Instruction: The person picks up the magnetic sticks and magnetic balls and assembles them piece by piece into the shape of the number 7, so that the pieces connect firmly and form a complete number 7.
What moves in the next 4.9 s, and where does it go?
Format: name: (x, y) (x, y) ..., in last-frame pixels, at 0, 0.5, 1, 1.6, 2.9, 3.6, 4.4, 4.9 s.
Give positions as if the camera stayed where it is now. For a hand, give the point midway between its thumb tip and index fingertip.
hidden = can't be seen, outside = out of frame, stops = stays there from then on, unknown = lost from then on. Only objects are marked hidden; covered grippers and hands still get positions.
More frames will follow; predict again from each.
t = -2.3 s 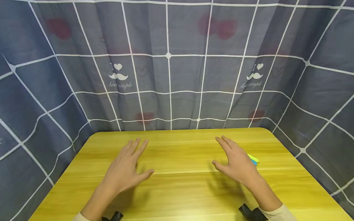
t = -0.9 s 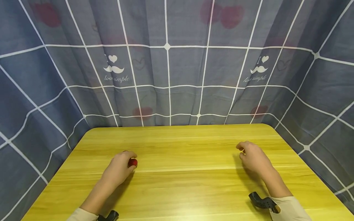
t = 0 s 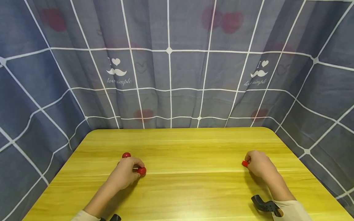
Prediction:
red magnetic ball: (142, 171) (144, 172) (144, 172) (146, 174) (149, 175) (150, 176) (152, 177) (154, 178)
red magnetic stick: (246, 164) (244, 164) (239, 162) (225, 164) (211, 167) (202, 169) (191, 171) (187, 175)
left hand: (140, 174) (143, 175) (143, 175) (146, 177) (149, 178) (150, 179) (151, 179) (153, 181)
right hand: (249, 166) (247, 168) (239, 166) (225, 167) (209, 171) (200, 173) (190, 174) (186, 178)

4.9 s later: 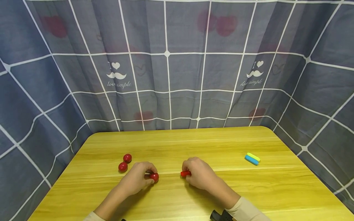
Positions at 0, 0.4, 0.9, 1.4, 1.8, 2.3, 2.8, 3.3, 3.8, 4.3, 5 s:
red magnetic ball: (154, 177) (156, 180) (156, 182) (156, 183) (157, 184) (156, 186) (152, 187) stops
red magnetic stick: (186, 174) (182, 176) (175, 180) (169, 183) (168, 184) (166, 184) stops
left hand: (154, 180) (154, 183) (154, 186) (155, 187) (155, 188) (154, 189) (151, 191) stops
right hand: (186, 177) (181, 180) (174, 184) (168, 188) (167, 188) (165, 187) (167, 174) (162, 166) (153, 162) (146, 160) (128, 158)

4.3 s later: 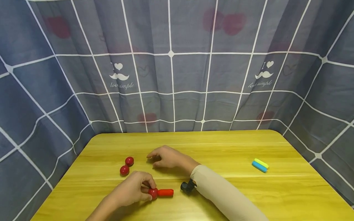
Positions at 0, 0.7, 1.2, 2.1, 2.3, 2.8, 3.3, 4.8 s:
red magnetic ball: (129, 161) (129, 161) (130, 162) (153, 160) (160, 161) (174, 163) (182, 167) (191, 185)
right hand: (148, 164) (130, 161) (127, 165) (150, 162) (156, 163) (170, 165) (179, 170) (188, 188)

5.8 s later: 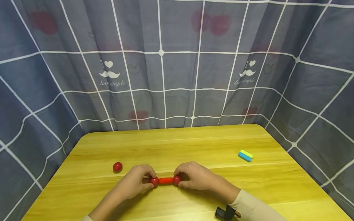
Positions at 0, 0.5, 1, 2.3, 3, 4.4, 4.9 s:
red magnetic ball: (154, 182) (155, 180) (156, 178) (161, 176) stops
red magnetic stick: (166, 180) (167, 179) (168, 177) (172, 175) stops
red magnetic ball: (177, 180) (178, 178) (179, 177) (183, 174) stops
blue magnetic stick: (244, 157) (244, 157) (244, 157) (235, 162) (215, 170) (189, 189) (183, 188)
left hand: (152, 185) (154, 183) (154, 181) (160, 178) stops
right hand: (174, 182) (201, 161) (238, 157) (235, 165) (216, 173) (192, 193) (185, 192)

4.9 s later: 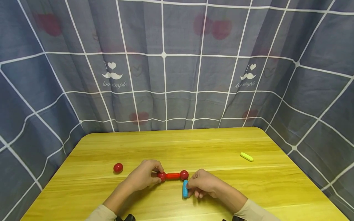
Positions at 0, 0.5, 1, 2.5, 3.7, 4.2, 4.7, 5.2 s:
yellow-green magnetic stick: (247, 157) (247, 157) (247, 157) hidden (243, 158) (232, 160) (218, 168) (208, 176)
right hand: (186, 193) (184, 191) (185, 189) (233, 154) (246, 162) (232, 165) (220, 173) (211, 182)

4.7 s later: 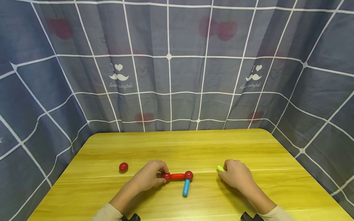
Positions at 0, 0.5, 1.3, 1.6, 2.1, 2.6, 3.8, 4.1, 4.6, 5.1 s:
yellow-green magnetic stick: (222, 169) (212, 177) (198, 195) (193, 201) (188, 203) (188, 203) (181, 202) (181, 202) (182, 201) (180, 199)
right hand: (224, 175) (215, 183) (199, 201) (195, 208) (189, 210) (189, 210) (185, 198) (184, 195) (179, 200) (178, 199)

